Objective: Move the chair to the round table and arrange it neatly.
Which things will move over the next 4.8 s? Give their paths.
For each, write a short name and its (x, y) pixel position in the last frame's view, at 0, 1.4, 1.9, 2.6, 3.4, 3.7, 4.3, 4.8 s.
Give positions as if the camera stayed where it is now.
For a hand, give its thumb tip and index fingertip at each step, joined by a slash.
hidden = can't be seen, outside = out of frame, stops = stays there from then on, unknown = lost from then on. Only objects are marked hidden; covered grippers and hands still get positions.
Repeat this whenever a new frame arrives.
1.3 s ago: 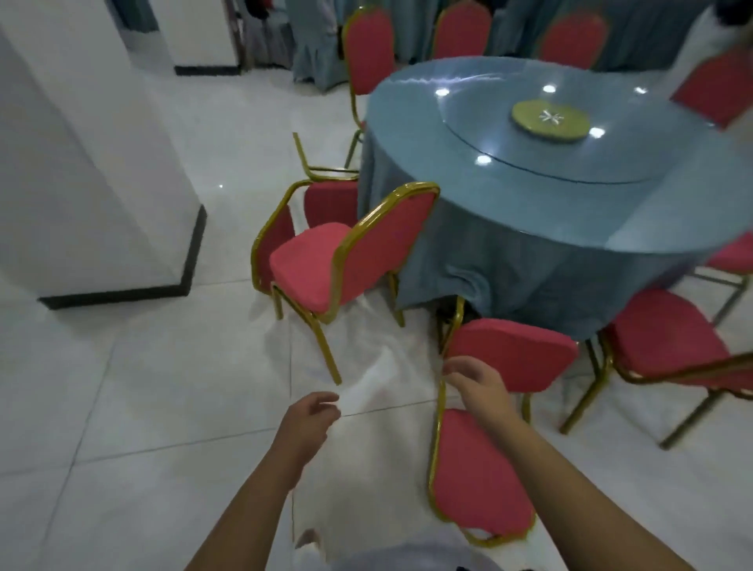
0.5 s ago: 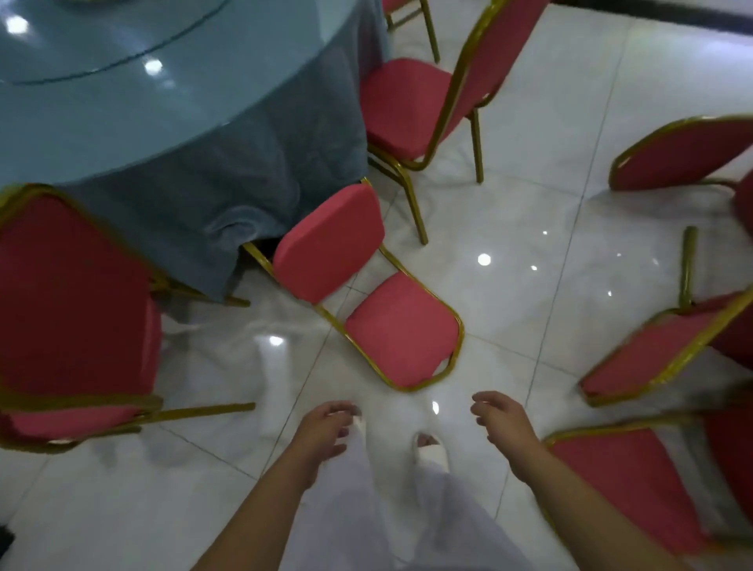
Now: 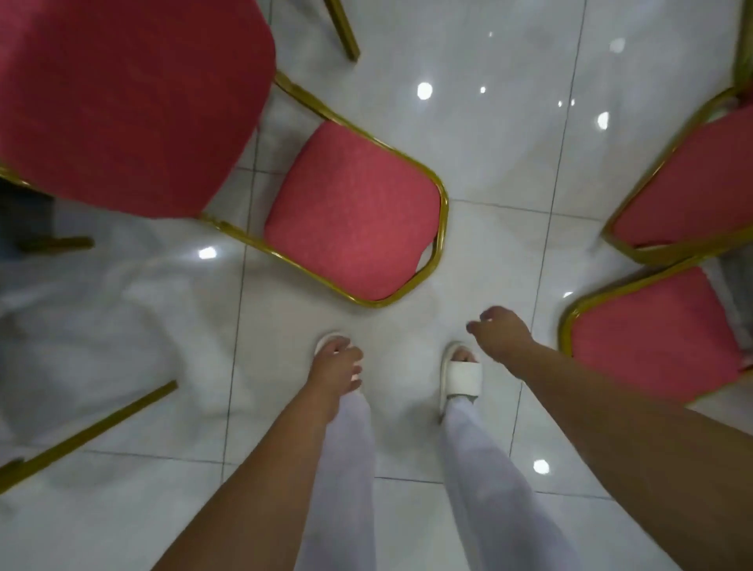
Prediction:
red chair with gold frame: (253, 165) (243, 107) (115, 2) (290, 79) stops
left hand: (361, 358)/(359, 343) (393, 322)/(406, 327) outside unknown
right hand: (469, 325)/(479, 322) (528, 261)/(524, 250) unknown

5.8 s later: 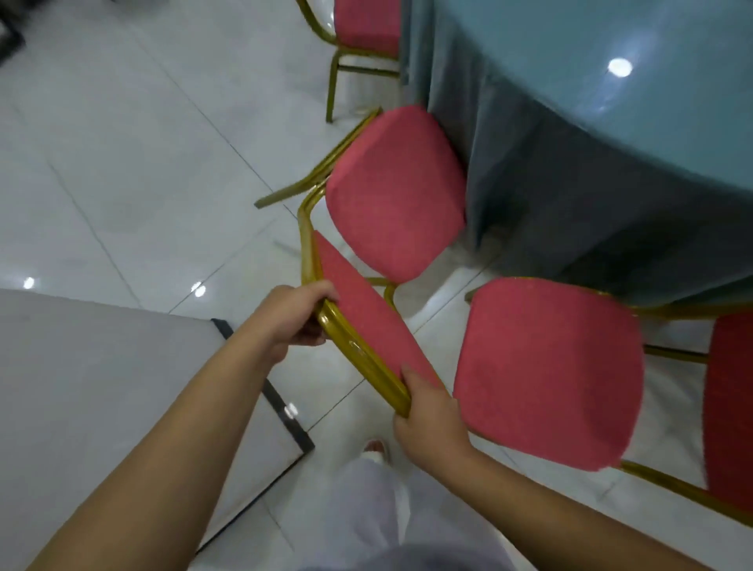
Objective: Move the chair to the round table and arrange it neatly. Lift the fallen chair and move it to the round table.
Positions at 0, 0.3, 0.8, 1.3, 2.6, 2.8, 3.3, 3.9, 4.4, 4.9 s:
red chair with gold frame: (376, 241) (330, 201) (266, 148) (274, 113) hidden hidden hidden hidden hidden hidden
left hand: (338, 294)/(334, 307) (294, 244)/(269, 214) (194, 82)/(172, 67) (420, 252)/(442, 247) outside outside outside outside outside outside
right hand: (400, 408)/(395, 366) (326, 309)/(321, 293) (136, 197)/(169, 133) (439, 290)/(452, 267) unknown

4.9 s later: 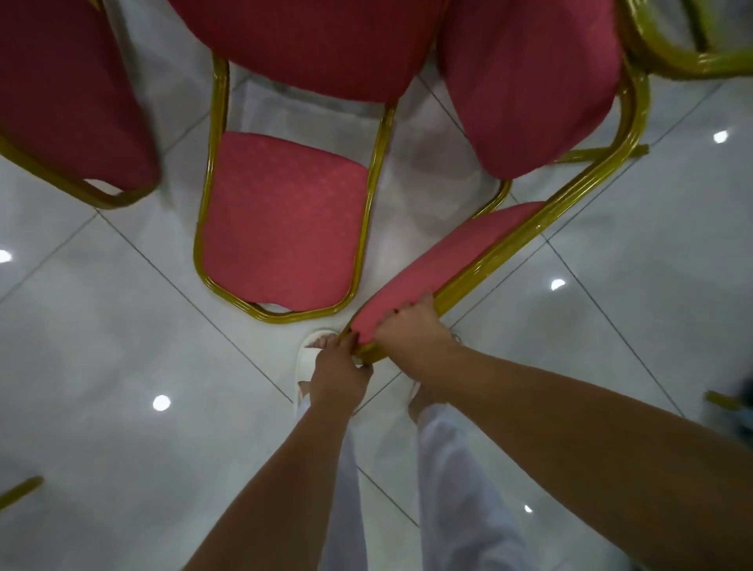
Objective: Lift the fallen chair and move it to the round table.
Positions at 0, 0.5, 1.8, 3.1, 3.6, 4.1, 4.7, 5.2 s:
red chair with gold frame: (518, 165) outside outside stops
red chair with gold frame: (300, 112) (300, 112) (300, 112) (300, 112) (309, 138) (329, 125) (438, 127) (516, 82)
left hand: (370, 363)/(359, 333) (566, 456)/(561, 364) outside (136, 315)/(132, 295) (213, 261)/(209, 264) (162, 308)/(174, 304) unknown
right hand: (401, 337)/(401, 339) outside outside (293, 351)/(322, 328) (342, 265)/(348, 271) (381, 301)/(374, 315) unknown

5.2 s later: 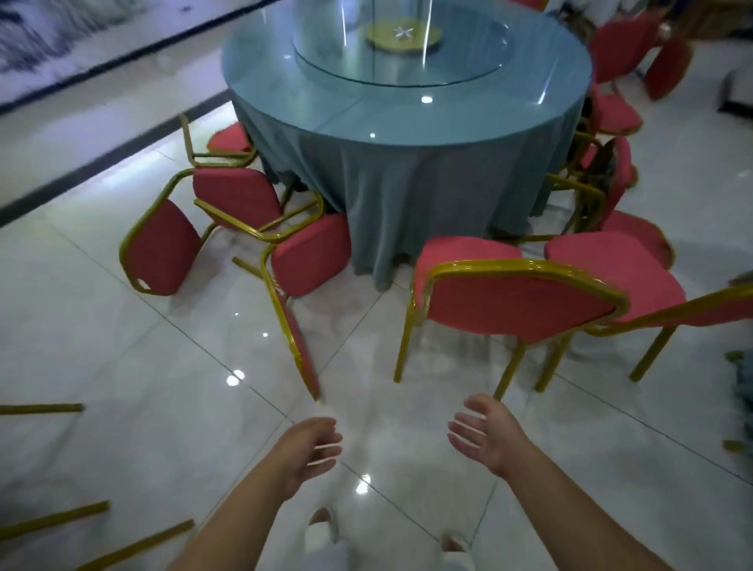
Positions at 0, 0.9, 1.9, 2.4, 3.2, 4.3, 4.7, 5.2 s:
red chair with gold frame: (296, 277) (296, 277) (291, 269) (289, 277) (286, 252) (302, 248) (296, 254) (296, 254)
left hand: (333, 428)/(337, 427) (176, 277)/(185, 278) (262, 306)/(270, 308) (295, 360)/(301, 362) (216, 251)/(225, 258) (135, 205)/(161, 170) (18, 215)/(47, 191) outside/(8, 169)
right hand: (464, 402)/(458, 407) (282, 289)/(279, 295) (235, 366)/(233, 366) (261, 393)/(262, 395) (243, 314)/(264, 309) (161, 213)/(183, 174) (59, 215)/(87, 191) (45, 206)/(76, 192)

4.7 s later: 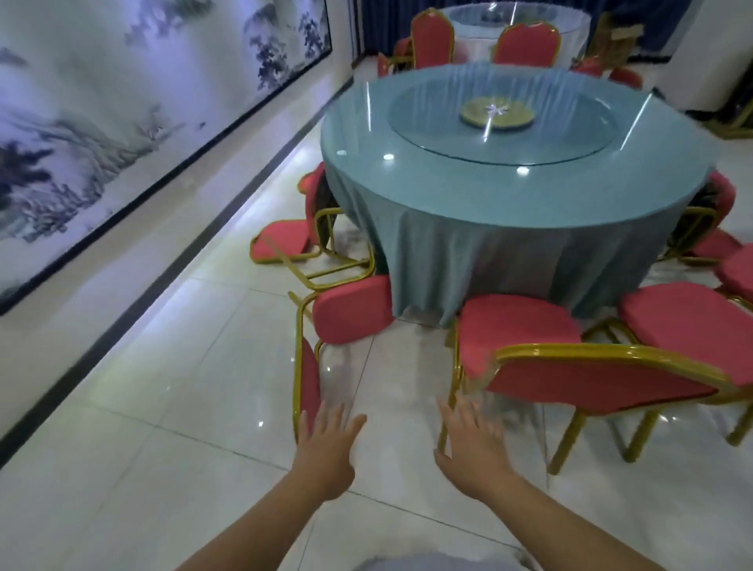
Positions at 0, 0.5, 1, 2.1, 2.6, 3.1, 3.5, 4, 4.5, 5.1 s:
red chair with gold frame: (332, 324) (332, 324) (332, 324) (336, 321) (333, 330) (317, 296) (300, 293) (329, 285) (319, 279) (373, 328)
left hand: (344, 460)/(361, 407) (240, 436)/(249, 388) (236, 345)/(255, 317) (274, 401)/(296, 405) (289, 422)/(294, 426) (233, 300)/(247, 322) (176, 239)/(191, 239) (219, 241)/(225, 241) (200, 245)/(221, 227) (145, 214)/(156, 209)
right hand: (434, 442)/(442, 392) (321, 424)/(336, 386) (321, 350)/(343, 333) (227, 449)/(251, 462) (209, 526)/(231, 544) (224, 370)/(260, 372) (206, 263)/(214, 260) (247, 247)/(249, 244) (207, 209)/(232, 213) (155, 198)/(165, 202)

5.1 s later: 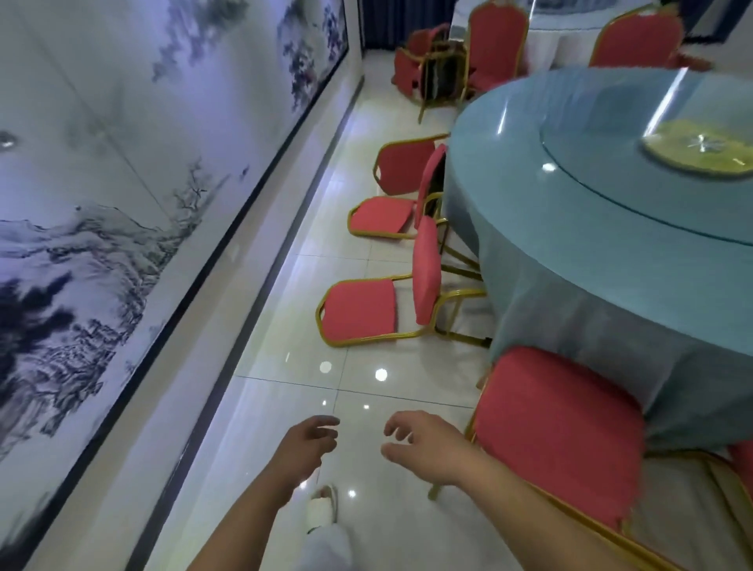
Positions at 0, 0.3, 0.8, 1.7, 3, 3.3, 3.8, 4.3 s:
red chair with gold frame: (406, 297) (406, 297) (406, 297) (406, 297) (373, 262) (354, 226) (362, 198) (429, 301)
left hand: (331, 446)/(341, 426) (248, 368)/(262, 358) (238, 280)/(248, 277) (290, 265)/(302, 270) (312, 241)/(320, 236) (300, 194)/(309, 193) (331, 150)/(327, 157) (299, 132)/(306, 135)
right hand: (381, 445)/(382, 431) (311, 362)/(319, 360) (311, 292)/(317, 295) (320, 299)/(342, 284) (321, 274)/(345, 291) (310, 239)/(334, 265) (349, 182)/(351, 192) (302, 121)/(314, 120)

